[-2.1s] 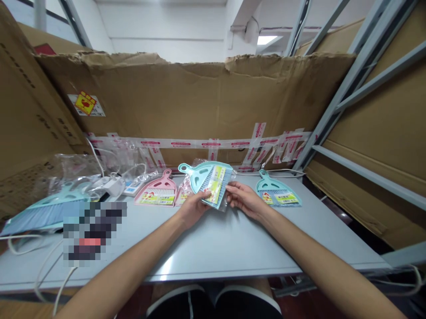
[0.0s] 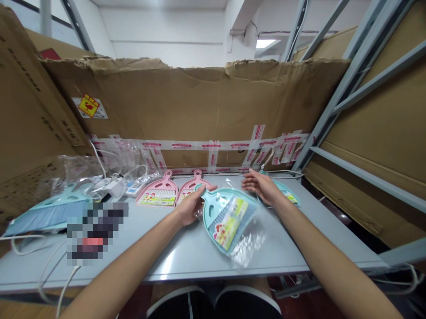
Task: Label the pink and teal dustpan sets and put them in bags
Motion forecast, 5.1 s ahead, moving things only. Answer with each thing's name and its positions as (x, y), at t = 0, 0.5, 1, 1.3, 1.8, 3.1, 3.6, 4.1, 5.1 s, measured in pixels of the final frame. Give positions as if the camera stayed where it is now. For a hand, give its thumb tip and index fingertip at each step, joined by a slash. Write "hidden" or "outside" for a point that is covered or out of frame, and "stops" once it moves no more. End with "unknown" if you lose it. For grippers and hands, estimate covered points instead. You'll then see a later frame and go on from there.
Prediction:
bagged teal dustpan set: (228, 220) (233, 219) (232, 199) (232, 190) stops
teal dustpan and brush set: (284, 191) (284, 191) (284, 191) (284, 191) (274, 193) (277, 190) (276, 191) (273, 194) (257, 214)
clear plastic bag: (128, 161) (128, 161) (128, 161) (128, 161) (128, 161) (128, 161) (123, 160) (193, 158) (215, 173)
left hand: (204, 182)/(213, 184) (206, 183)/(215, 187) (213, 192)/(210, 180) (215, 195)/(215, 187) (211, 192)/(213, 192) (132, 172)/(134, 167) (133, 170)/(134, 165) (179, 171)/(176, 176) (200, 182)/(195, 190)
right hand: (247, 169)/(246, 177) (233, 199)/(227, 193) unknown

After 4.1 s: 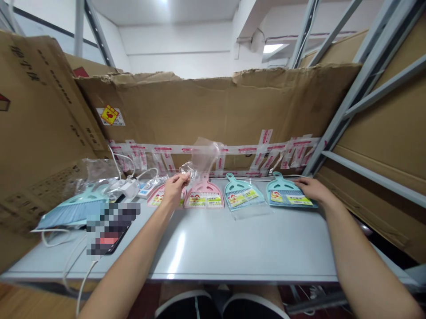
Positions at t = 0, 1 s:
teal dustpan and brush set: (282, 200) (266, 216)
clear plastic bag: (202, 161) (223, 176)
left hand: (189, 174)/(185, 179) (209, 185)/(204, 192)

